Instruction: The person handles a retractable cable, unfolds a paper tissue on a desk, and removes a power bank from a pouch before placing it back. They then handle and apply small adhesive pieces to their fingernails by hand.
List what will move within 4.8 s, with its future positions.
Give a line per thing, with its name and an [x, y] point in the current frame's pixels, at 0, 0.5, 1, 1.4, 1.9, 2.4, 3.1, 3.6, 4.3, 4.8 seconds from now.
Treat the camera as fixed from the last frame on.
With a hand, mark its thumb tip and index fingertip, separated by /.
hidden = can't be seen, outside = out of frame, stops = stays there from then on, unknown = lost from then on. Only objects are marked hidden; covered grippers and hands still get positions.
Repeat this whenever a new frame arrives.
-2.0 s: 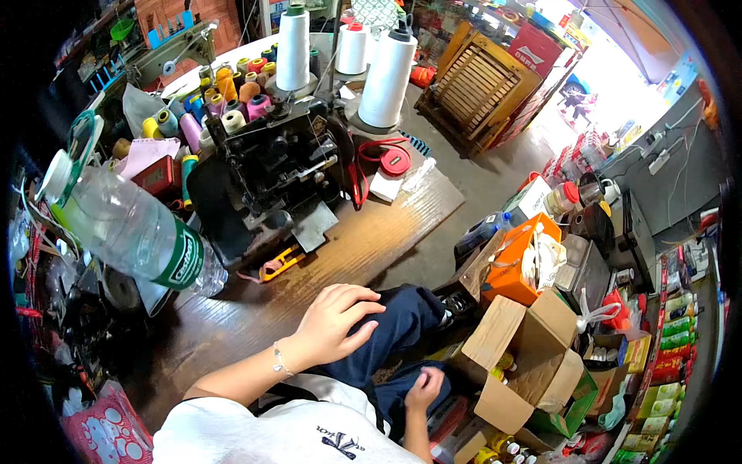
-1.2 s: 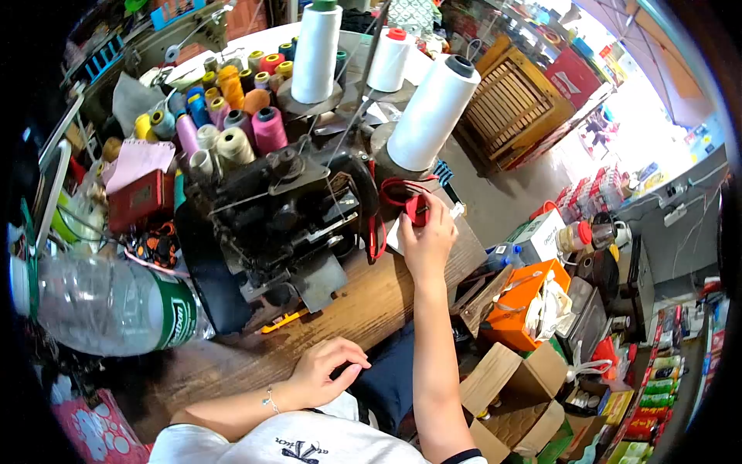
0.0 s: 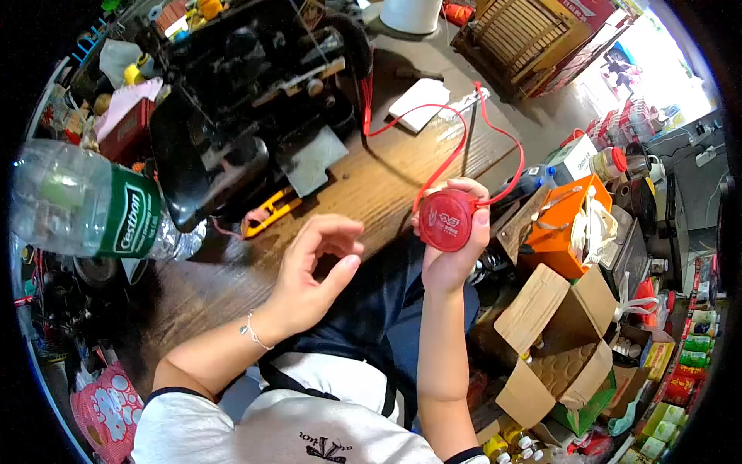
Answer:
red retractable cable: [446, 219] [379, 289] [372, 282] [360, 262] [426, 124] [387, 75] [423, 75] [413, 78] [392, 72] [392, 72]
white paper tissue: [419, 104] [419, 104] [419, 104] [419, 104] [419, 104] [419, 104] [419, 104] [419, 104] [419, 95] [435, 104]
left hand: [355, 261]/[356, 230] [380, 313]/[366, 236] [370, 298]/[367, 247] [363, 283]/[351, 226] [353, 270]/[319, 203] [350, 267]/[326, 207] [347, 264]/[333, 212] [350, 266]/[337, 217] [349, 264]/[338, 220] [345, 264]/[337, 225]
right hand: [490, 209]/[456, 184] [435, 264]/[397, 238] [421, 263]/[405, 236] [384, 267]/[394, 250] [451, 124]/[450, 125] [399, 61]/[402, 73] [411, 112]/[429, 80] [414, 96]/[432, 69] [412, 109]/[438, 75] [447, 109]/[452, 112]

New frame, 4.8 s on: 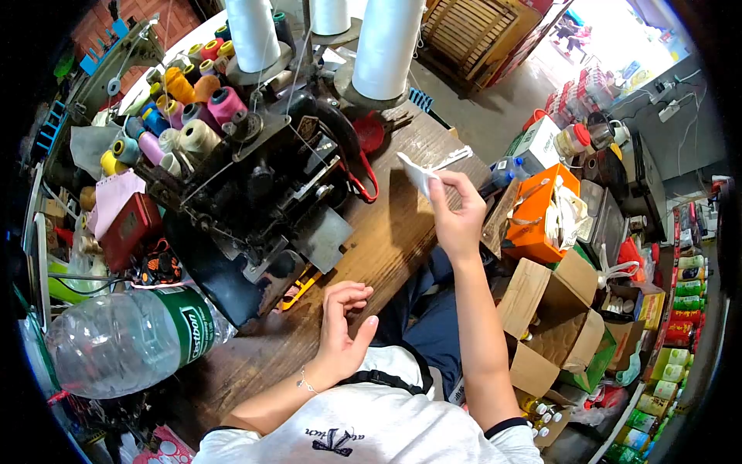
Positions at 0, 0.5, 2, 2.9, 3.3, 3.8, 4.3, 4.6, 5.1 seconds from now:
white paper tissue: [419, 176] [405, 298] [364, 278] [367, 307] [349, 300] [393, 284] [403, 299] [419, 302] [408, 298]
left hand: [374, 319]/[362, 294] [378, 322]/[354, 291] [376, 320]/[372, 302] [321, 292]/[324, 288] [298, 291]/[296, 280] [385, 346]/[370, 339] [392, 345]/[384, 334] [387, 342]/[384, 339] [362, 321]/[364, 313]
right hand: [430, 182]/[433, 182] [456, 275]/[426, 268] [395, 311]/[395, 297] [410, 306]/[412, 287] [398, 315]/[400, 309] [420, 325]/[426, 322] [394, 352]/[394, 347] [402, 350]/[408, 347] [476, 321]/[477, 321]

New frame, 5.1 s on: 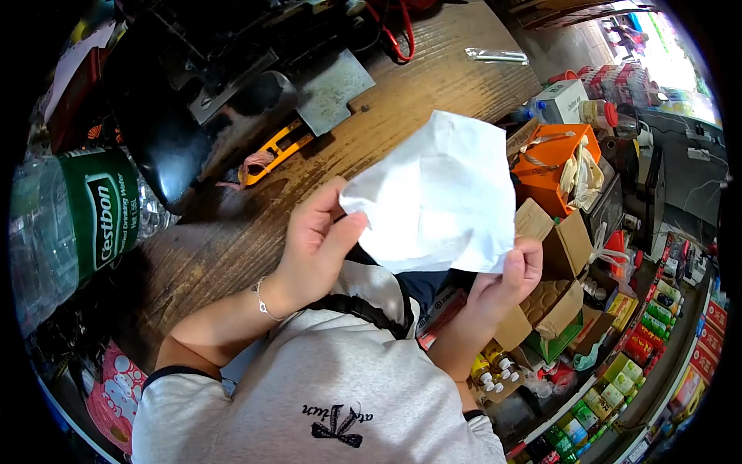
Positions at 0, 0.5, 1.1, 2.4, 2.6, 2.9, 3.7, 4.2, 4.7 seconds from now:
white paper tissue: [434, 197] [429, 191] [406, 205] [378, 239] [372, 236] [389, 224] [438, 220] [430, 220] [431, 215]
left hand: [363, 215]/[369, 204] [347, 193]/[352, 190] [348, 218]/[340, 197] [367, 204]/[373, 189] [363, 194]/[369, 177] [343, 178]/[340, 144] [398, 237]/[388, 185] [393, 236]/[386, 200] [403, 265]/[405, 191]
right hand: [514, 253]/[509, 254] [537, 257]/[528, 250] [464, 256]/[482, 226] [410, 248]/[414, 216] [407, 240]/[410, 216] [443, 229]/[452, 199] [452, 253]/[475, 235] [452, 246]/[465, 232] [402, 274]/[417, 265]

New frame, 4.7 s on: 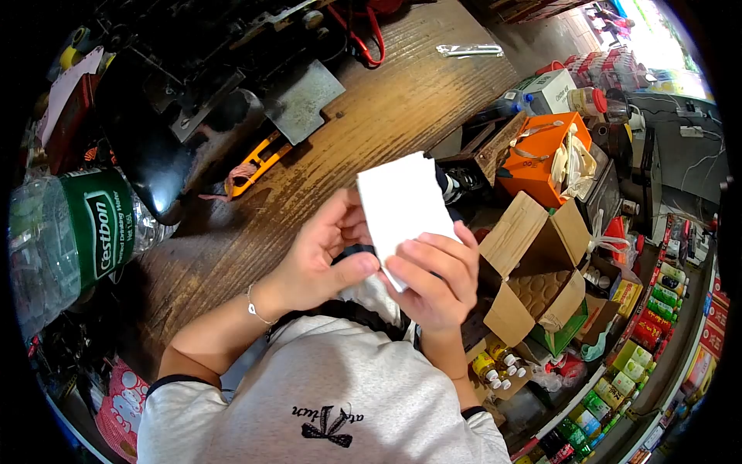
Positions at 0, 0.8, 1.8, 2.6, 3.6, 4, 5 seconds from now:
white paper tissue: [405, 211] [404, 222] [420, 270] [450, 296] [351, 128] [333, 135] [333, 135]
left hand: [378, 261]/[379, 190] [388, 249]/[391, 205] [398, 277]/[399, 264] [452, 316]/[468, 299] [399, 199]/[379, 134] [365, 331]/[369, 313] [273, 359]/[262, 364]
right hand: [383, 271]/[394, 260] [427, 247]/[438, 216] [449, 281]/[459, 271] [481, 316]/[481, 307] [463, 290]/[458, 279] [444, 294]/[444, 281] [399, 347]/[395, 328]

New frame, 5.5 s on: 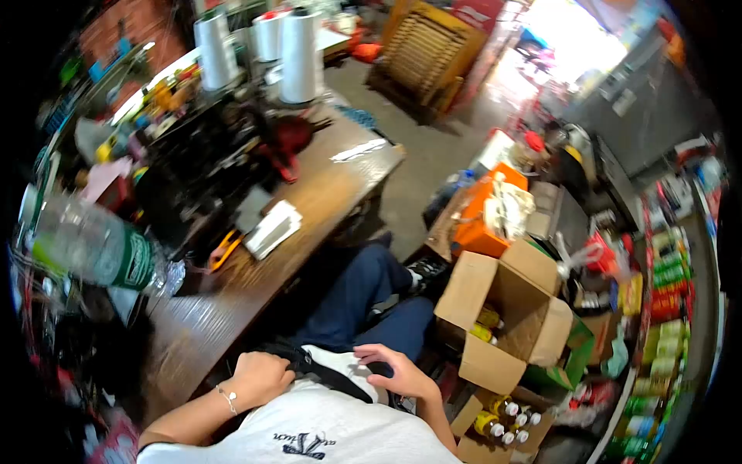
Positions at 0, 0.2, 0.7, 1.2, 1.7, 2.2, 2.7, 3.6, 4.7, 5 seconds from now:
dark gray power bank: hidden hidden hidden hidden hidden [345, 357] [345, 357] [355, 364] stops
left hand: [291, 375]/[278, 376] [342, 379]/[325, 374] [382, 393]/[367, 380] [372, 382]/[360, 375] [370, 346]/[362, 341] [305, 329]/[295, 324] [310, 341]/[304, 335] [320, 338]/[322, 334] [325, 332]/[314, 331] [321, 321]/[319, 300]
right hand: [367, 379]/[360, 349] [398, 368]/[395, 347] outside unknown

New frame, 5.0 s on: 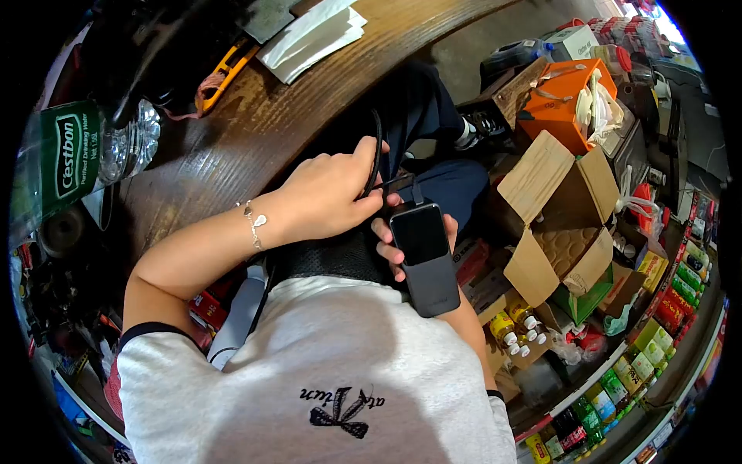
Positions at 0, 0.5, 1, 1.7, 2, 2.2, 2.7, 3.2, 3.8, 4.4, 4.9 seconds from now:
dark gray power bank: [425, 260] [384, 270] stops
left hand: [379, 191]/[378, 155] [355, 223]/[358, 188] [349, 227]/[355, 192] [348, 230]/[342, 212] unknown
right hand: [451, 213]/[390, 199] [399, 226]/[357, 226] [389, 226]/[350, 226] stops

